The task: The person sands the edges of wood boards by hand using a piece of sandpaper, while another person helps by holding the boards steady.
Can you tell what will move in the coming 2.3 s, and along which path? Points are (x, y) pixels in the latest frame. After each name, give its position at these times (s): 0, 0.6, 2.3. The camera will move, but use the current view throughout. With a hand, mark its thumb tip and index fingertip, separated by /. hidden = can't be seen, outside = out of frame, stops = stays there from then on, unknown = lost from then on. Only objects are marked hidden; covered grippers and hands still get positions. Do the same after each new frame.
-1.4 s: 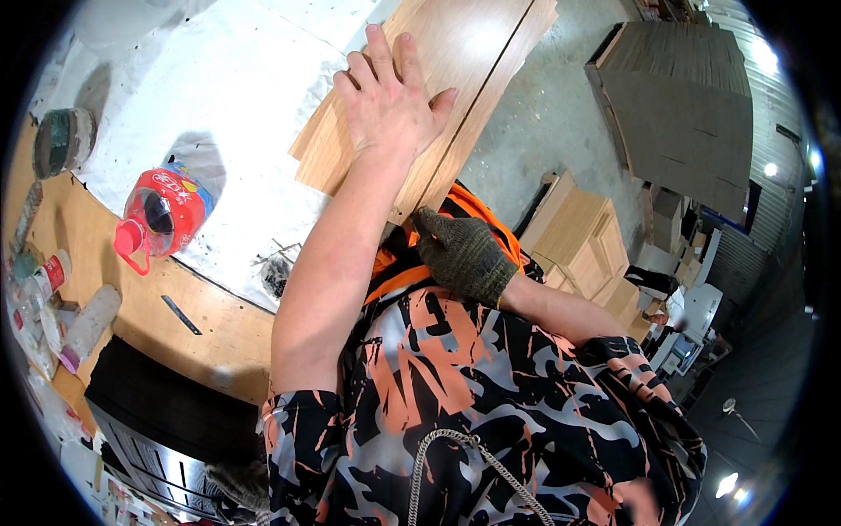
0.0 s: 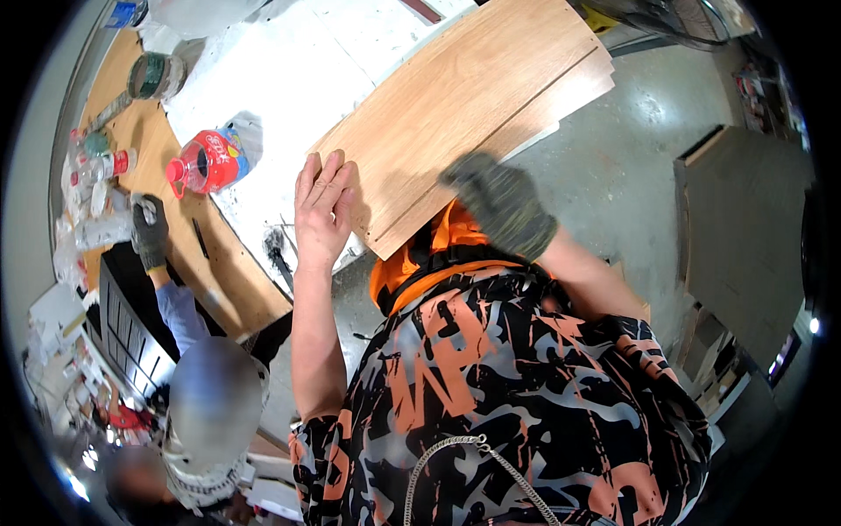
stack of light wood boards: (460, 116) (471, 93) (447, 139)
small dark sandpaper piece: hidden (593, 51) (393, 159)
left hand: (348, 189)/(350, 166) (437, 210)/(417, 180) (394, 213)/(371, 236)
right hand: (457, 194)/(452, 178) (581, 51)/(590, 44) (407, 152)/(393, 148)

